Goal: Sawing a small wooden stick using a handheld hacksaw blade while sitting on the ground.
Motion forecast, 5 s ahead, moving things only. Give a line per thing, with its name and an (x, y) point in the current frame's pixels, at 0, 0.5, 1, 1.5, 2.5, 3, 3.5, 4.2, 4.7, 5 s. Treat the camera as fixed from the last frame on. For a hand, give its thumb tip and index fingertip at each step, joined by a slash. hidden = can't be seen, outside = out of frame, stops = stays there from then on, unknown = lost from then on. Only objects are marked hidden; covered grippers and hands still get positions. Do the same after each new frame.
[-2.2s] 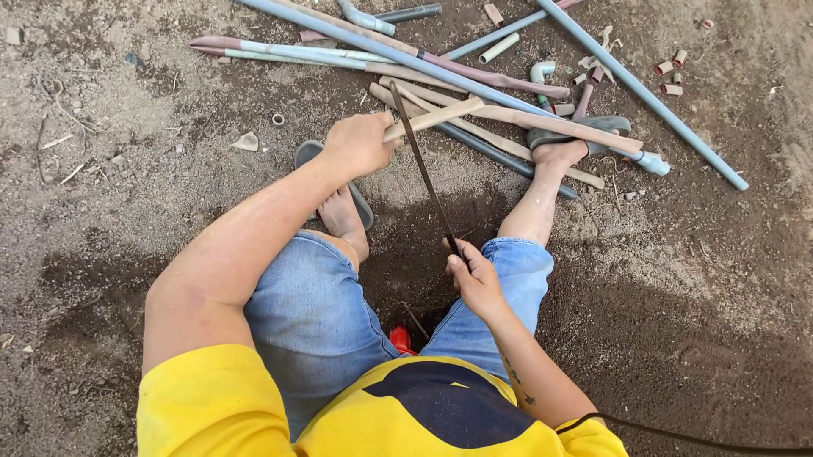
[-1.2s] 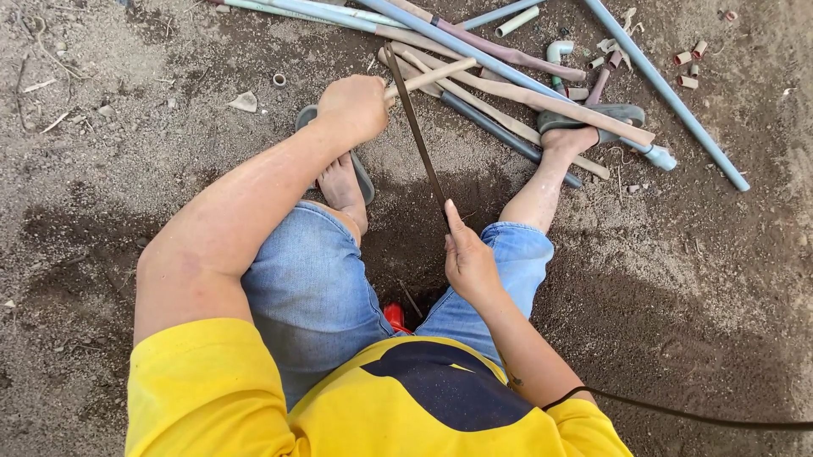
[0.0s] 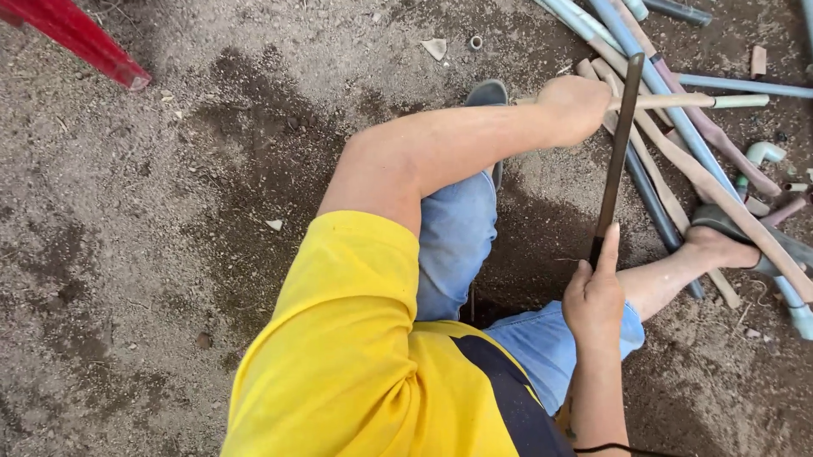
flat wooden stick: (622, 103) (623, 130) (597, 119) (525, 151) (501, 191) stops
hacksaw blade with black handle: (616, 165) (610, 165) (585, 180) (546, 205) (521, 252) (513, 268) (503, 272) (500, 238) stops
red plastic chair: (63, 32) (63, 32) hidden hidden (42, 29) (73, 46) (98, 60) (60, 43) (282, 113) (282, 113)
left hand: (590, 109)/(583, 106) (577, 134)/(569, 136) (545, 127)/(544, 126) (499, 159)/(488, 155) outside unknown
right hand: (587, 270)/(620, 229) (572, 260)/(610, 216) (556, 282)/(585, 243) (542, 290)/(558, 249) (544, 319)/(543, 281) (532, 338)/(532, 302) (525, 343)/(527, 306) (522, 301)/(522, 266) (526, 306)/(525, 271) (523, 310)/(525, 275)

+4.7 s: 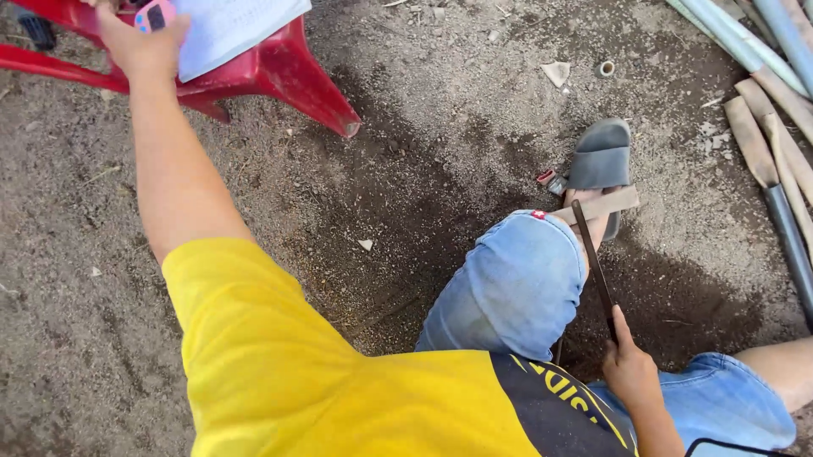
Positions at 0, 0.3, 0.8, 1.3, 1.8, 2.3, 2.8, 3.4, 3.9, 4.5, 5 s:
flat wooden stick: (594, 207) (594, 207) (594, 207) (594, 207) (594, 207) (611, 205) (762, 154) outside outside outside outside
hacksaw blade with black handle: (596, 269) (594, 272) (600, 263) (610, 264) (622, 271) (643, 273) outside (757, 227) (728, 211) (715, 225) (712, 228)
pink digital timer: (155, 18) (161, 18) (389, 126) (385, 146) (393, 171) stops
left hand: (182, 20)/outside (186, 26)/outside (403, 142)/(358, 113) (393, 138)/(356, 148) (494, 185)/(488, 168) (571, 221)/(577, 186) (641, 161)/(651, 127) (743, 163)/(720, 155) (727, 172)/(688, 155) (723, 184)/(684, 168) (719, 191)/(682, 186)
right hand: (611, 350)/(618, 310) (607, 354)/(616, 315) (610, 347)/(620, 307) (615, 346)/(628, 306) (619, 359)/(633, 321) (629, 364)/(651, 328) (732, 370)/outside (672, 340)/(718, 311) (686, 325)/(683, 295) (665, 322)/(642, 295) (674, 318)/(657, 288)

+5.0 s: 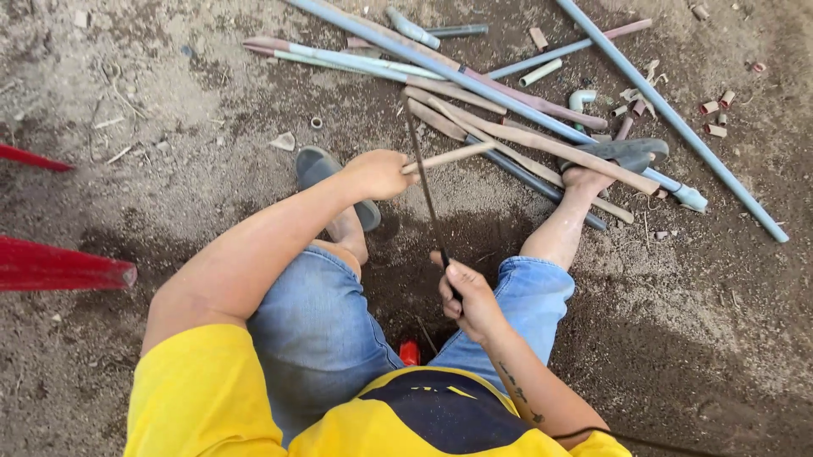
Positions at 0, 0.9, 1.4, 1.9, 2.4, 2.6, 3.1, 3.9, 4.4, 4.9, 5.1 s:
flat wooden stick: (429, 163) (400, 136) (392, 125) (407, 132) (398, 110) (403, 141) (414, 138) (401, 134) (402, 158) (406, 159) (421, 181)
hacksaw blade with black handle: (428, 197) (419, 221) (419, 213) (426, 210) (422, 203) (429, 195) (430, 184) (420, 193) (420, 183) (420, 210) (431, 205)
left hand: (412, 174)/(398, 183) (385, 167)/(370, 150) (384, 153)/(370, 142) (398, 159)/(382, 149) (388, 140)/(378, 133) (396, 157)/(387, 148) (406, 153)/(394, 146) (391, 157)/(376, 150) (391, 169)/(387, 167) (394, 174)/(377, 176) (407, 189)/(394, 194)
right hand: (452, 266)/(436, 254) (449, 274)/(429, 274) (447, 275)/(424, 275) (455, 271)/(434, 273) (452, 272)/(433, 274) (457, 263)/(434, 264) (457, 255)/(436, 257) (446, 262)/(425, 267) (447, 252)/(425, 260) (442, 273)/(424, 278) (451, 259)/(431, 264)

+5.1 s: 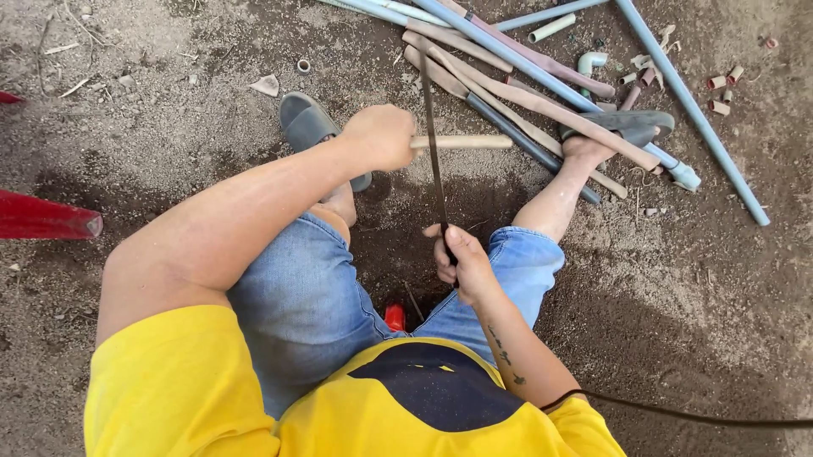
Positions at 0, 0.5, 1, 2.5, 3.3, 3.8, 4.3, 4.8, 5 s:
flat wooden stick: (432, 141) (436, 138) (412, 123) (426, 155) (422, 118) (422, 144) (426, 127) (446, 77) (459, 68)
hacksaw blade with black handle: (436, 168) (438, 147) (451, 161) (430, 156) (426, 172) (432, 164) (430, 165) (442, 156) (453, 130)
left hand: (412, 148)/(397, 152) (412, 148)/(404, 152) (397, 137)/(387, 132) (408, 175)/(393, 165) (410, 156)/(386, 142) (411, 166)/(391, 159) (410, 147)/(396, 145) (412, 94)/(418, 93) (433, 61)/(430, 68)
right hand: (452, 227)/(430, 230) (454, 217)/(431, 217) (457, 245)/(442, 242) (450, 214)/(424, 214) (451, 238)/(423, 236) (458, 226)/(426, 228) (454, 218)/(426, 222) (463, 206)/(433, 213) (478, 206)/(449, 211)

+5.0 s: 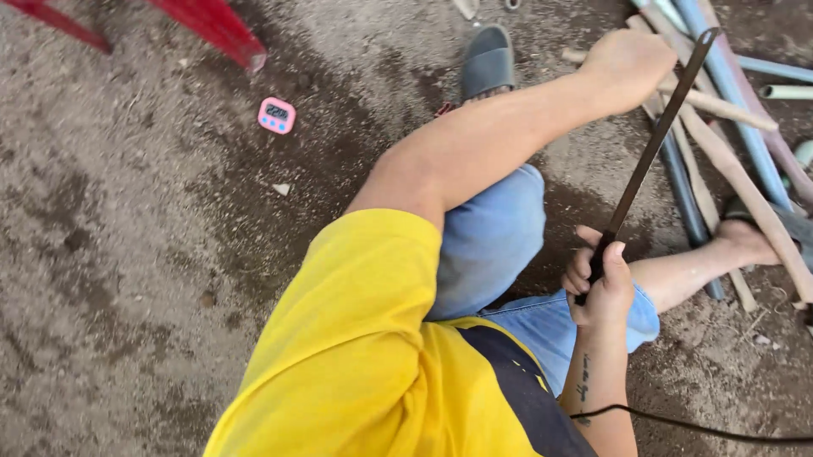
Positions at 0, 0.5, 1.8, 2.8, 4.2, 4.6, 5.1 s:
flat wooden stick: (680, 91) (669, 71) (625, 111) (605, 103) (610, 84) (608, 100) (626, 91)
hacksaw blade with black handle: (650, 155) (637, 154) (616, 142) (586, 154) (582, 163) (584, 167) (584, 172)
left hand: (657, 70)/(645, 76) (670, 42)/(673, 67) (579, 123)/(568, 121) (575, 108)/(555, 111) (569, 95)/(553, 94) (570, 106)/(553, 109) (587, 100)/(572, 95)
right hand: (625, 243)/(587, 230) (614, 239)/(584, 224) (581, 243)/(613, 199) (552, 252)/(581, 210) (552, 260)/(585, 223) (551, 253)/(586, 213) (550, 260)/(597, 228)

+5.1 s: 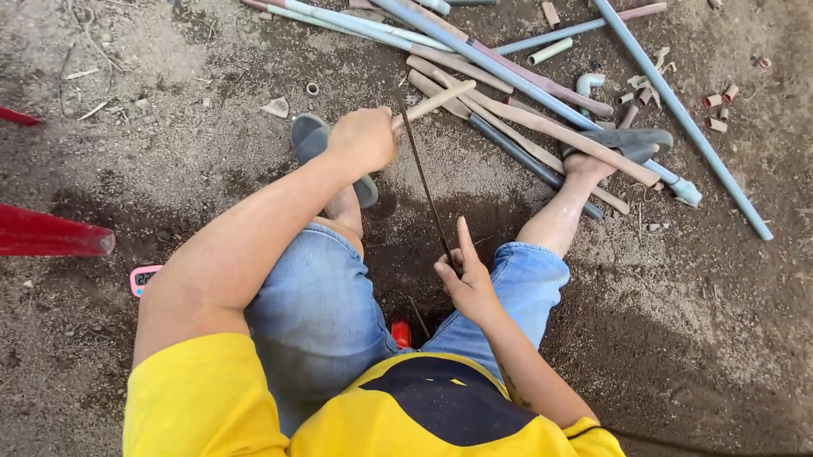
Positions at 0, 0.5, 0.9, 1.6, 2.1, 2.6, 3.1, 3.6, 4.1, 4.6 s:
flat wooden stick: (414, 112) (415, 116) (411, 129) (418, 112) (433, 138) (433, 106) (418, 109) (419, 118) (422, 125) (444, 128)
hacksaw blade with black handle: (424, 184) (421, 167) (417, 165) (425, 189) (447, 147) (436, 151) (428, 162) (423, 170) (426, 170) (437, 159)
left hand: (390, 132)/(380, 133) (393, 137)/(378, 141) (394, 150)/(378, 150) (394, 141)/(384, 142) (412, 144)/(401, 149) (411, 128)/(402, 135) (395, 129)/(388, 130) (387, 138)/(380, 149) (394, 141)/(385, 153) (411, 135)/(402, 143)
right hand: (443, 266)/(460, 220) (453, 245)/(442, 225) (444, 238)/(424, 260) (441, 252)/(421, 247) (464, 217)/(464, 187) (466, 226)/(460, 196) (463, 235)/(454, 210) (455, 235)/(448, 211) (459, 237)/(452, 213) (463, 221)/(439, 218)

